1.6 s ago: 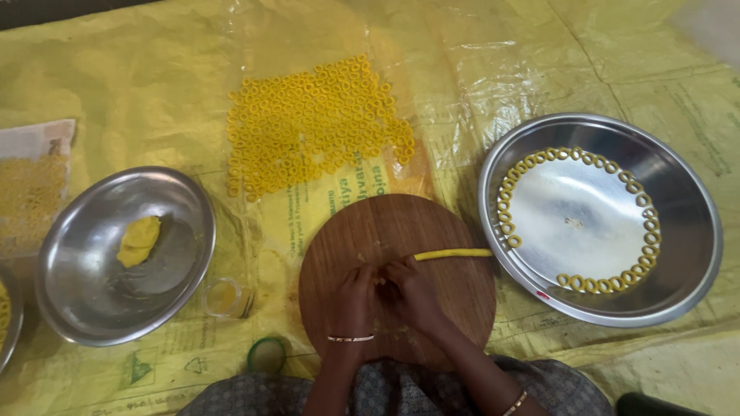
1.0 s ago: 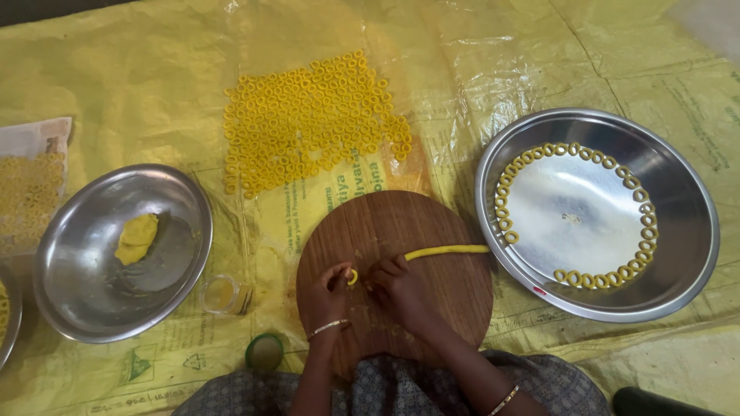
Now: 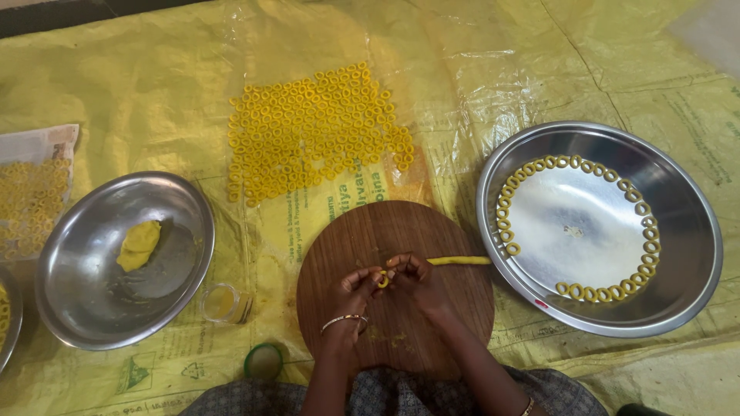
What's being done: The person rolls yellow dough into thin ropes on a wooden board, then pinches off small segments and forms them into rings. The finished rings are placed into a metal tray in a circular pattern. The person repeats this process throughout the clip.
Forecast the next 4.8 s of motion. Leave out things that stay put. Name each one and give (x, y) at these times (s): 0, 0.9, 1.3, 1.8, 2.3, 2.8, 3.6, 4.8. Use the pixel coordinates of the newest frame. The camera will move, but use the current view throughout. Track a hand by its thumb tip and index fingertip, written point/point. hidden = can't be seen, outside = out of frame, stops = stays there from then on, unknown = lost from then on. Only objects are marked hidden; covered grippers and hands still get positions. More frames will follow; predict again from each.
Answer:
yellow dough rope: (453, 260) (453, 260) (453, 260) (453, 260) (453, 260) (453, 260) (440, 255) (425, 260)
yellow dough ring: (383, 280) (384, 281) (384, 283) (383, 275) (384, 272) (382, 273) hidden (531, 251)
left hand: (379, 273)/(381, 270) (377, 274)/(378, 268) (380, 278)/(382, 273) (377, 274)/(375, 262) (377, 272)/(379, 263) (380, 274)/(380, 266) (417, 276)/(410, 257) (450, 306)/(445, 290)
right hand: (390, 275)/(389, 265) (392, 276)/(389, 264) (391, 278)/(389, 265) (399, 270)/(393, 265) (395, 271)/(388, 268) (394, 272)/(387, 269) (450, 264)/(447, 255) (542, 249)/(537, 246)

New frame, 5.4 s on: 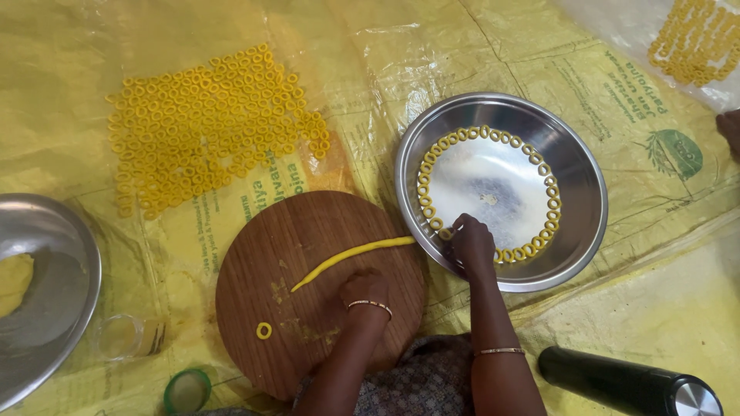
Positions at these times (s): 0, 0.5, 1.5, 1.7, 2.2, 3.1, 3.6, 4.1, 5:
yellow dough ring: (264, 330) (264, 330) (264, 330) (264, 330) (257, 339) (349, 257) (355, 256) (461, 241) (453, 247)
left hand: (374, 304)/(367, 279) (377, 292)/(370, 280) (377, 300)/(376, 290) (332, 308)/(335, 295) (243, 343)/(248, 334) (339, 258)/(340, 250) (344, 255)/(345, 246) (388, 308)/(385, 307) (392, 308)/(391, 310)
right hand: (458, 232)/(456, 228) (458, 233)/(453, 230) (424, 224)/(419, 217) (375, 237)/(369, 228) (385, 231)/(379, 220) (359, 244)/(349, 245) (359, 249)/(352, 244) (463, 234)/(461, 234) (463, 241)/(456, 241)

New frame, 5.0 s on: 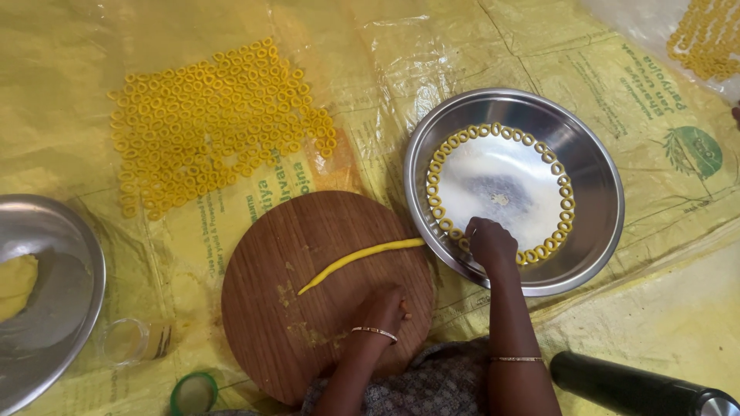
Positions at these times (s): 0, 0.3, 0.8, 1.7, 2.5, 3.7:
yellow dough rope: (358, 254) (358, 254) (346, 260) (332, 265) (335, 264) (343, 250)
left hand: (403, 304)/(401, 307) (403, 307)/(403, 307) (302, 296)/(294, 283) (287, 343)/(256, 287) (286, 332)/(265, 288) (291, 316)/(262, 283)
right hand: (475, 236)/(468, 236) (466, 224)/(461, 222) (376, 264)/(369, 246) (373, 262)/(360, 248) (366, 272)/(357, 249) (271, 289)/(261, 259)

